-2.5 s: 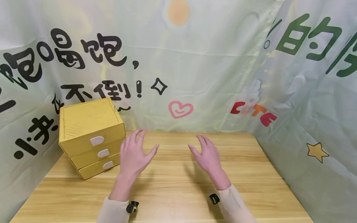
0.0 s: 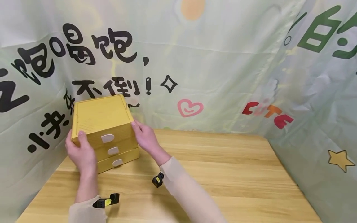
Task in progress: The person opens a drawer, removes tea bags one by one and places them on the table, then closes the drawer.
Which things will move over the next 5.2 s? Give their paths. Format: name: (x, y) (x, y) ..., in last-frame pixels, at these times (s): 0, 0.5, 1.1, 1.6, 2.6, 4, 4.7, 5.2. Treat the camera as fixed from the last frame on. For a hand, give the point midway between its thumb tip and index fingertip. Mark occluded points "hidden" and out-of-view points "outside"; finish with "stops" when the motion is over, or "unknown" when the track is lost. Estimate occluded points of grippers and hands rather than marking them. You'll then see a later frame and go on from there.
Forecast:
yellow three-drawer organizer: (105, 130) (122, 132) (153, 133) (178, 133) (198, 128) stops
yellow drawer with white handle: (107, 138) (124, 140) (154, 141) (178, 141) (199, 135) stops
left hand: (77, 131) (97, 131) (131, 129) (159, 128) (182, 121) (182, 125) (203, 137) (203, 134)
right hand: (135, 120) (152, 125) (182, 130) (207, 133) (227, 130) (229, 125) stops

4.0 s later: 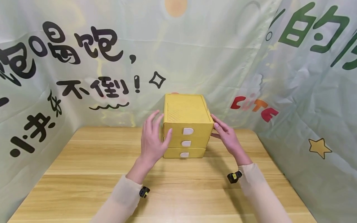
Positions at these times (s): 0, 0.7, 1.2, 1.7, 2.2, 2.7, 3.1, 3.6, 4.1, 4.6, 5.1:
yellow drawer with white handle: (188, 131) (188, 131) (190, 130) (190, 130) (190, 131) (189, 133) (189, 136) (190, 138) (190, 141) (190, 144) (191, 146)
left hand: (170, 122) (192, 133) (192, 130) (192, 131) (191, 132) (192, 135) (193, 138) (193, 142) (194, 148) (195, 153) (196, 157)

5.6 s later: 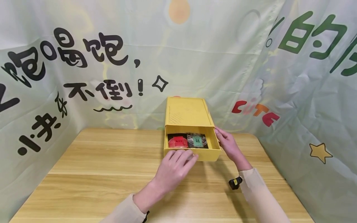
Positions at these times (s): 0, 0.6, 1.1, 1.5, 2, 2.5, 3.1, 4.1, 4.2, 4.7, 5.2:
red and black tea bag: (178, 140) (178, 140) (178, 140) (178, 140) (183, 140) (183, 140) (183, 140) (183, 133) (182, 132) (173, 125) (155, 122)
left hand: (197, 158) (190, 148) (189, 130) (191, 138) (187, 145) (182, 144) (183, 145) (187, 136) (187, 135) (174, 125) (156, 122)

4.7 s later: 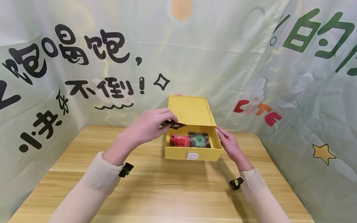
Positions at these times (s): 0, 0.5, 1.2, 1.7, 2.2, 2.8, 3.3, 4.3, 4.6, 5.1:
red and black tea bag: (175, 125) (156, 121) (139, 127) (135, 130) (130, 130) (127, 127) (128, 127) (123, 131) (123, 133) (122, 135)
left hand: (176, 124) (157, 121) (141, 129) (134, 132) (129, 133) (124, 131) (124, 130) (122, 133) (121, 135) (121, 137)

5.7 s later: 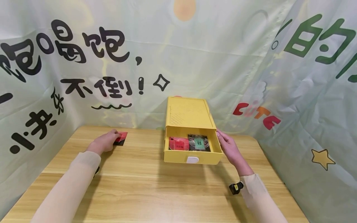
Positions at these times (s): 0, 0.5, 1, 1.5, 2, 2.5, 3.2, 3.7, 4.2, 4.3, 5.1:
left hand: (118, 141) (118, 140) (122, 133) (125, 129) (135, 124) (152, 120) (179, 119) (197, 128) (202, 142) (202, 144) (206, 149)

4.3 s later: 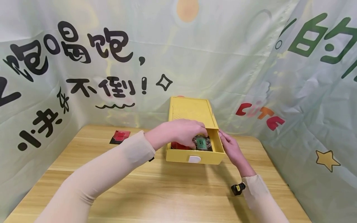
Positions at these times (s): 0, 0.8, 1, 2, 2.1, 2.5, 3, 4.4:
dark tea bag with green label: (202, 143) (205, 145) (205, 145) (206, 141) (206, 141) (207, 139) (204, 134) (172, 123)
left hand: (204, 143) (209, 149) (207, 148) (209, 144) (208, 143) (208, 140) (206, 135) (171, 125)

